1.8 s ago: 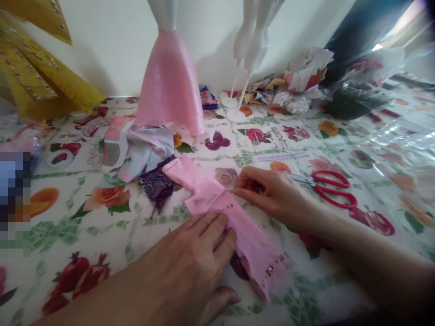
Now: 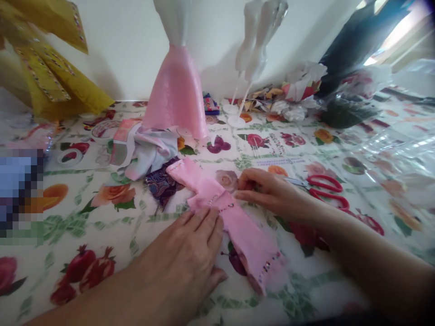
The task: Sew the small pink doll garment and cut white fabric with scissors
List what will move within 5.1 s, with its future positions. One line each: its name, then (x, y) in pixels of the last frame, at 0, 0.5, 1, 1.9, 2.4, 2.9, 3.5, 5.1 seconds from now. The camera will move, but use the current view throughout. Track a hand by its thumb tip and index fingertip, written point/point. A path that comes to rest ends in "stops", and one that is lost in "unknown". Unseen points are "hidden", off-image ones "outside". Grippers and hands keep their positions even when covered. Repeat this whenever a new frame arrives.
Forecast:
left hand: (228, 268)/(226, 223) (233, 279)/(232, 226) (234, 279)/(232, 226) unknown
right hand: (233, 195)/(242, 196) (228, 203)/(240, 197) (224, 201)/(239, 197) (231, 194)/(232, 195) unknown

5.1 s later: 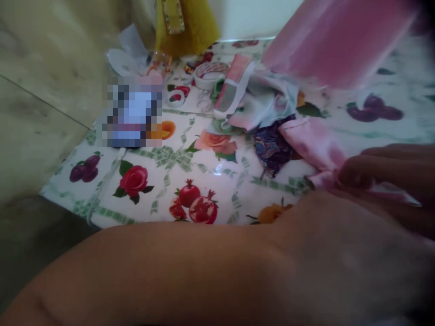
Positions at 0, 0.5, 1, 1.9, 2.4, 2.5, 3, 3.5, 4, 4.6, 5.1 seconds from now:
small pink doll garment: (336, 172) (336, 172) (295, 211) (286, 211) (283, 209) (288, 208) (294, 198) (290, 199) (292, 202) (288, 201) (287, 202)

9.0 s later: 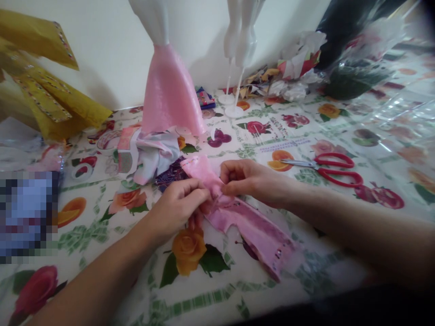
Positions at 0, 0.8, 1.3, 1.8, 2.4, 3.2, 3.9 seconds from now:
small pink doll garment: (226, 206) (225, 193) (218, 196) (218, 197) (219, 199) (220, 198) (216, 198)
left hand: (211, 193)/(209, 203) (217, 185)/(212, 182) (217, 187)/(209, 191) (221, 192)/(217, 194) (218, 193)/(215, 197) (215, 191)/(210, 195) (210, 187)/(202, 183)
right hand: (222, 193)/(227, 187) (224, 177)/(227, 171) (229, 190)/(231, 192) (226, 193)/(228, 195) (227, 190)/(230, 195) (231, 181)/(233, 185) (263, 133)/(266, 139)

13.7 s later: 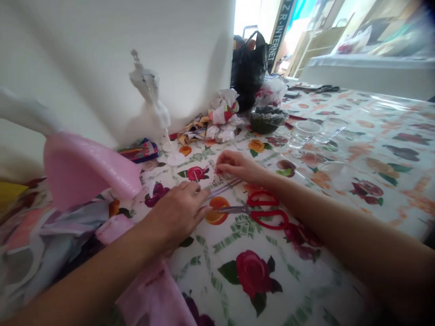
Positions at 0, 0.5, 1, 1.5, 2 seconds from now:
left hand: (209, 206)/(210, 193) (215, 201)/(215, 184) (217, 202)/(217, 188) (214, 197)/(214, 187) (209, 182)/(212, 182)
right hand: (218, 169)/(219, 168) (216, 180)/(214, 171) (216, 178)/(213, 170) (213, 170)/(214, 163) (218, 161)/(218, 157)

